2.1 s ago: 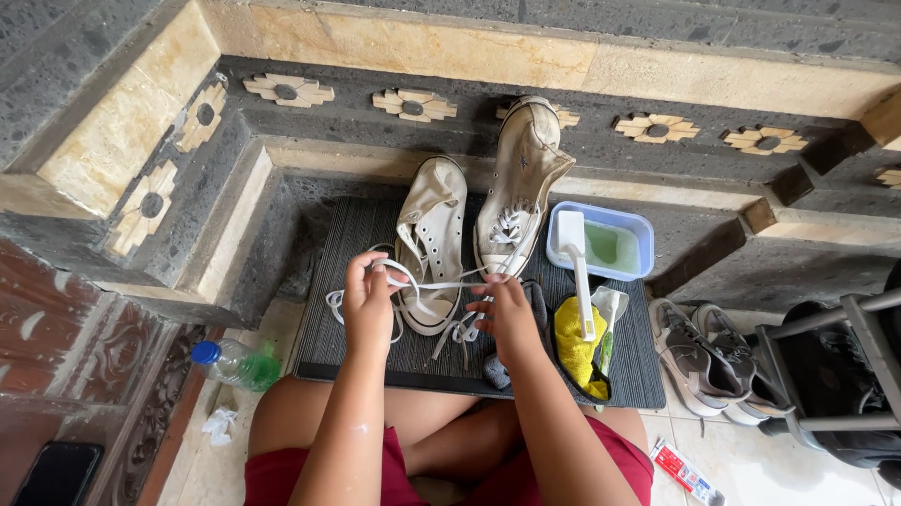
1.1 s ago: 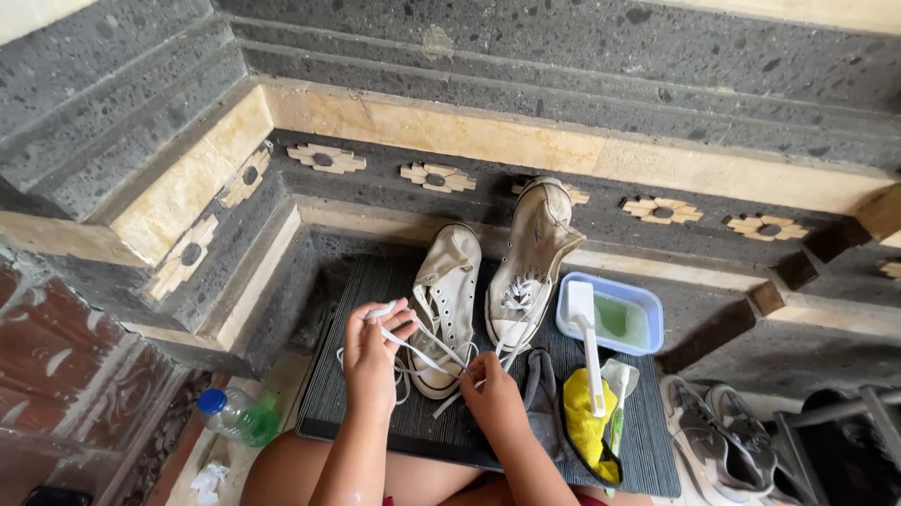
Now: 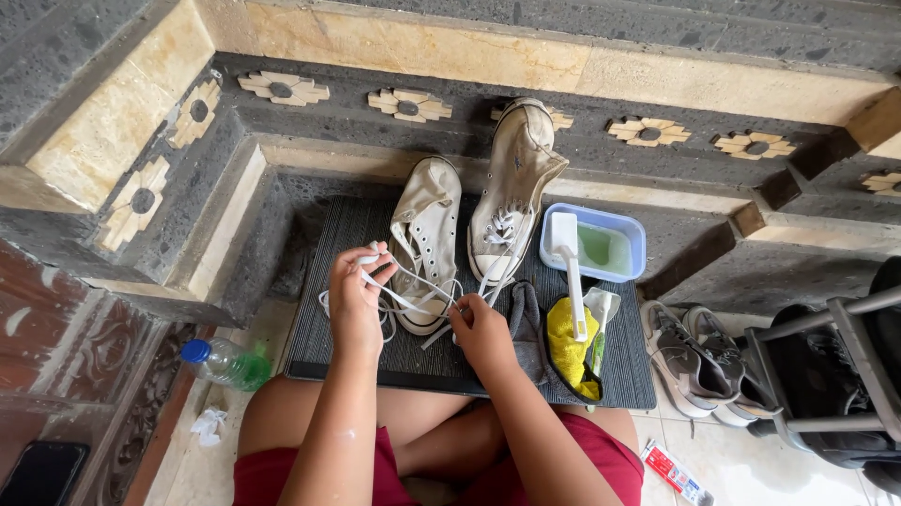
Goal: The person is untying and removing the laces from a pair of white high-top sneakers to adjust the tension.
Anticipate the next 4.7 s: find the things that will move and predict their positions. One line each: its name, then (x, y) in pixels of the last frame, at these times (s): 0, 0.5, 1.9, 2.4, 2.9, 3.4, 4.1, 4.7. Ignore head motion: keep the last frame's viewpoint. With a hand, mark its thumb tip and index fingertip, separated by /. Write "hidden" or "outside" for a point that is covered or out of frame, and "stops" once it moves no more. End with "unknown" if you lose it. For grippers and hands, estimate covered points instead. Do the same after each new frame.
white shoelace: (401, 298) (416, 316) (379, 307) (377, 305) (375, 302) (377, 305) (378, 299) (403, 290)
left hand: (357, 268)/(372, 260) (395, 291)/(384, 298) (432, 287)/(437, 277) (438, 287)/(438, 280) (441, 286)/(437, 279) (429, 282)/(426, 284) (412, 285)/(422, 285) (390, 284)/(400, 279)
right hand: (456, 310)/(456, 312) (477, 289)/(463, 286) (463, 287)/(461, 283) (454, 289)/(454, 291) (449, 287)/(453, 289) (446, 292)/(451, 280) (446, 293)/(451, 280) (439, 296)/(432, 277)

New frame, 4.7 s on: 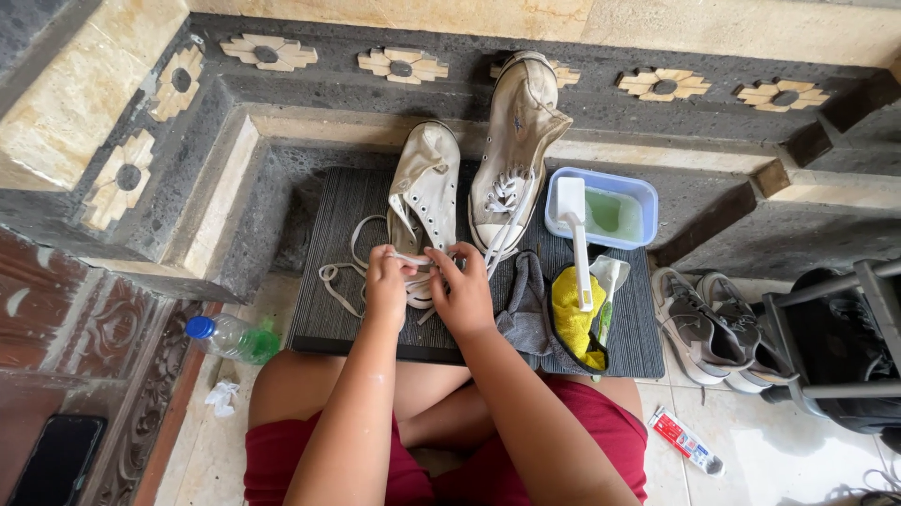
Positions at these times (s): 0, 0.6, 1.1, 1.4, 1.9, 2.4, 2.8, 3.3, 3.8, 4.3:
white shoelace: (401, 261) (399, 274) (391, 274) (373, 271) (371, 271) stops
left hand: (388, 256)/(399, 250) (362, 246)/(371, 238) (406, 251)/(411, 254) (432, 264)/(431, 257) (418, 258)/(413, 259) (413, 260)/(408, 257) (413, 259)/(409, 257) (415, 262)/(412, 257) (413, 264)/(410, 262) (414, 265)/(408, 253)
right hand: (437, 267)/(429, 247) (445, 265)/(450, 257) (438, 282)/(431, 247) (449, 268)/(444, 257) (440, 264)/(439, 261) (439, 262)/(434, 256) (431, 255)/(430, 255) stops

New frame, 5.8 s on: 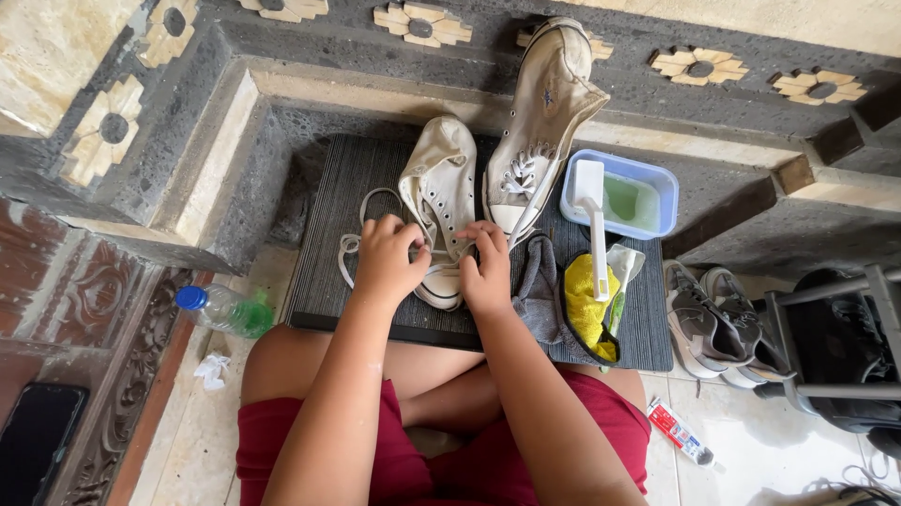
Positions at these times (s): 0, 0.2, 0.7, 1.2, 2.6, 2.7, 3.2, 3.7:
white shoelace: (431, 259) (433, 261) (442, 258) (433, 256) (434, 253) (443, 254) (453, 261) (452, 264)
right hand: (470, 257)/(459, 240) (449, 277)/(437, 253) (485, 234)/(483, 239) (419, 275)/(437, 250) (449, 266)/(444, 265) (480, 252)/(480, 249) (437, 277)/(427, 273) (420, 276)/(419, 267)

